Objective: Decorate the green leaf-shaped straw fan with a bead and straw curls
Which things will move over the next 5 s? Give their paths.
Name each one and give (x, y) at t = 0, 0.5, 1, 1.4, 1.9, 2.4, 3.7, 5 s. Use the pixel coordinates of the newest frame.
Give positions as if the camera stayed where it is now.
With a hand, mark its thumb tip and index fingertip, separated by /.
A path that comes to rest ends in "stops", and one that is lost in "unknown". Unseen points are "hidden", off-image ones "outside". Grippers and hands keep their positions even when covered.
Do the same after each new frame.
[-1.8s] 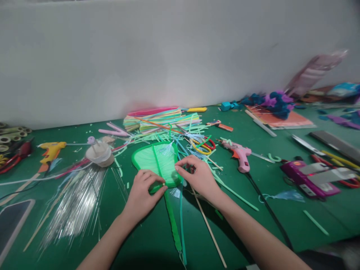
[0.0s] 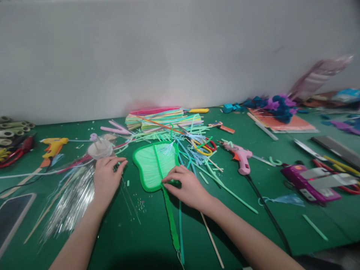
small gold bead: hidden hidden hidden hidden hidden (151, 172) (155, 178) hidden
left hand: (126, 161)/(126, 160) (128, 161)/(129, 159) (151, 175)/(154, 172) (140, 167)/(142, 165) (131, 162)/(130, 156) (150, 172)/(151, 169) (154, 182)/(155, 174) (163, 186)/(166, 182)
right hand: (166, 185)/(162, 184) (189, 159)/(185, 157) (175, 172)/(173, 169) (164, 187)/(163, 183) (163, 186)/(163, 181) (169, 178)/(167, 177) (174, 176)/(172, 174) (173, 176)/(171, 174)

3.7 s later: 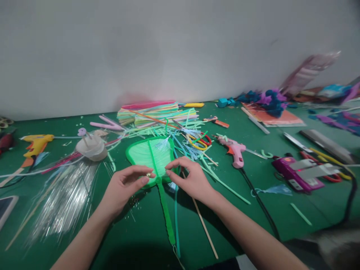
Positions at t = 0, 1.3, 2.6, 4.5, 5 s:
pink hot glue gun: (235, 149) (235, 149) (235, 149) hidden (200, 149)
left hand: (148, 179)/(149, 171) (158, 182)/(161, 179) (159, 182)/(162, 178) (124, 166)/(128, 162) (158, 183)/(161, 177)
right hand: (169, 172)/(167, 170) (168, 172)/(166, 170) (167, 179)/(164, 179) unknown

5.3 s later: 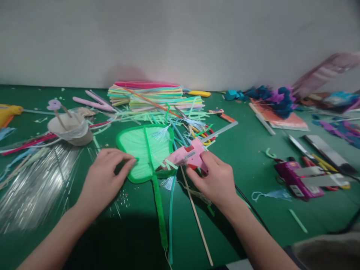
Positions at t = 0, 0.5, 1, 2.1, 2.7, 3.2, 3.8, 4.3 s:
small green bead: (138, 160) (136, 158) (136, 160) (137, 159) (137, 159) (136, 159) (145, 165) (147, 163)
left hand: (136, 162)/(135, 163) (134, 161)/(133, 161) (134, 161)/(133, 161) (135, 161)/(134, 161) (135, 161)/(134, 161) (134, 161)/(134, 161) (145, 168)/(143, 169) (145, 163)/(143, 165)
right hand: (191, 164)/(195, 165) (189, 166)/(191, 168) (189, 165)/(193, 168) (190, 166)/(191, 167) (190, 167)/(191, 168) (190, 165)/(192, 169) (191, 166)/(202, 175) (193, 166)/(206, 174)

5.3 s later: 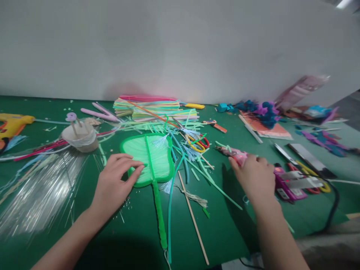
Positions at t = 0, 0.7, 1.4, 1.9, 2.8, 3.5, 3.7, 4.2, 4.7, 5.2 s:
small green bead: (145, 165) (146, 166) (145, 166) (145, 165) (144, 165) (144, 164) (144, 164) (144, 164) (146, 166) (155, 177)
left hand: (142, 167)/(142, 167) (142, 168)/(143, 167) (141, 167)/(142, 167) (141, 167)/(142, 168) (141, 166)/(141, 166) (140, 166)/(141, 166) (140, 166)/(140, 166) (140, 166)/(141, 166) (142, 168)/(143, 168) (148, 180)/(154, 178)
right hand: (231, 157)/(240, 157) (158, 180)/(156, 177) (155, 172)/(155, 174) (162, 198)/(167, 197) (162, 184)/(162, 176) (161, 197)/(167, 191) (161, 210)/(153, 196) (168, 181)/(171, 197) (235, 147)/(237, 129) (184, 166)/(183, 168)

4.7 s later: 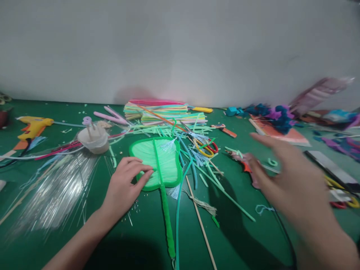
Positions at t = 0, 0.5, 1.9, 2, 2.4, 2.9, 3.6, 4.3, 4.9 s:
small green bead: (155, 170) (163, 182) (162, 180) (164, 183) stops
left hand: (151, 172)/(152, 171) (157, 184)/(163, 183) (157, 183)/(162, 179) (158, 185)/(162, 180) (157, 183)/(161, 182) (159, 184)/(162, 184) (157, 184)/(162, 184) (156, 186)/(161, 187) (155, 182)/(158, 180)
right hand: (249, 155)/(250, 136) (193, 171)/(192, 174) (181, 179)/(174, 180) (175, 183)/(169, 182) (168, 186)/(162, 181) (165, 186)/(163, 183) (167, 187)/(163, 186) (165, 186)/(167, 189) (165, 185)/(162, 181)

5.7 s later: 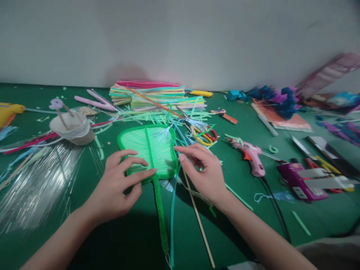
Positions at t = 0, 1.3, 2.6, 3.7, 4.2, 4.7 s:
left hand: (140, 179)/(156, 174) (144, 183)/(156, 179) (181, 191)/(181, 211) (193, 196)/(190, 209) (182, 167)/(180, 173) (195, 186)/(185, 192)
right hand: (178, 158)/(171, 152) (159, 178)/(156, 177) (210, 187)/(202, 187) (232, 197)/(223, 198) (309, 189)/(293, 177) (238, 191)/(231, 186)

